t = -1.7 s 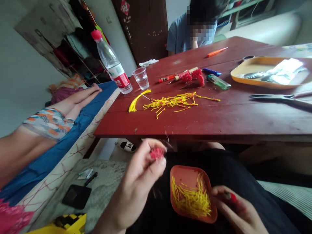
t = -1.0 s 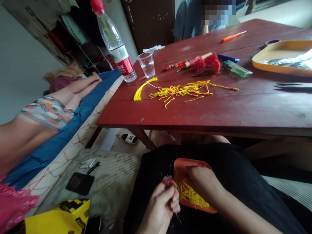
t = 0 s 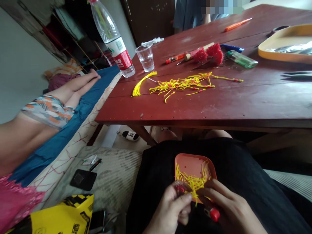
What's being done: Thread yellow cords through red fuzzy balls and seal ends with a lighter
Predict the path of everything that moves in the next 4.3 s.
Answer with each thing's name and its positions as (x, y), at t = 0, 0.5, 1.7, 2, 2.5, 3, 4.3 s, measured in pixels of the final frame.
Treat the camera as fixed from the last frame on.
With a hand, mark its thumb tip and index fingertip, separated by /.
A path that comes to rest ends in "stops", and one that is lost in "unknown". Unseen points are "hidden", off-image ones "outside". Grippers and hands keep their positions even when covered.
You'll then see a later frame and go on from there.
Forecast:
bunch of red beads on wires: (180, 189) (178, 196) (173, 201) (173, 202) (171, 200) (174, 199) (175, 199)
red lighter: (213, 213) (208, 203) (200, 206) (200, 206) (199, 206) (198, 203) (200, 201)
short yellow cord: (195, 196) (192, 204) (186, 209) (186, 210) (185, 209) (184, 207) (184, 199)
left hand: (193, 194)/(190, 193) (188, 196)/(184, 201) (180, 202)/(180, 209) (181, 202)/(179, 209) (178, 201)/(178, 205) (180, 200)/(177, 205) (183, 200)/(179, 208)
right hand: (205, 198)/(197, 201) (191, 212)/(202, 221) (189, 220)/(200, 223) (188, 219)/(200, 223) (189, 219)/(199, 224) (188, 218)/(197, 224) (183, 205)/(188, 213)

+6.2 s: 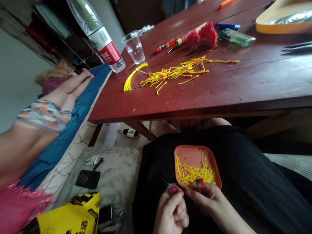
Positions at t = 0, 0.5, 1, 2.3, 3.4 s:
red lighter: (200, 185) (199, 198) (198, 194) (201, 196) (215, 232)
short yellow cord: (184, 190) (185, 200) (184, 198) (186, 197) (190, 198)
left hand: (181, 189)/(180, 194) (178, 190)/(177, 195) (178, 190)/(177, 196) (183, 194)/(184, 201) (186, 190)/(188, 203)
right hand: (186, 189)/(193, 198) (188, 207)/(200, 214) (186, 205)/(194, 214) (188, 201)/(188, 202) (204, 212)/(197, 211)

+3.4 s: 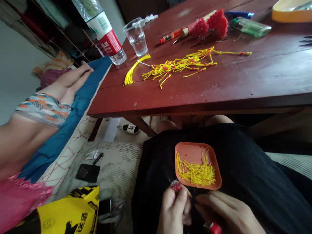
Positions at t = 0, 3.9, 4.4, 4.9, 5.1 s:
bunch of red beads on wires: (176, 187) hidden (184, 196) (185, 198) (180, 194)
red lighter: (214, 227) (222, 213) (224, 206) (224, 216) (218, 204)
short yellow cord: (190, 194) (200, 207) (199, 208) (201, 211) (200, 204)
right hand: (203, 207)/(197, 206) (203, 210)/(201, 223) (203, 209)/(206, 223) (204, 212)/(207, 225) (206, 208)/(202, 200)

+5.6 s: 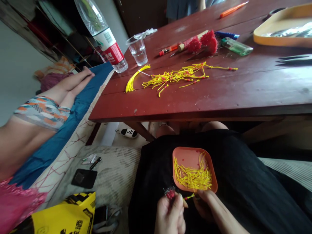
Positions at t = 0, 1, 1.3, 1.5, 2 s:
right hand: (196, 191)/(201, 204) (201, 188)/(198, 201) (200, 189)/(195, 197) (201, 188)/(196, 199) (202, 190)/(198, 203)

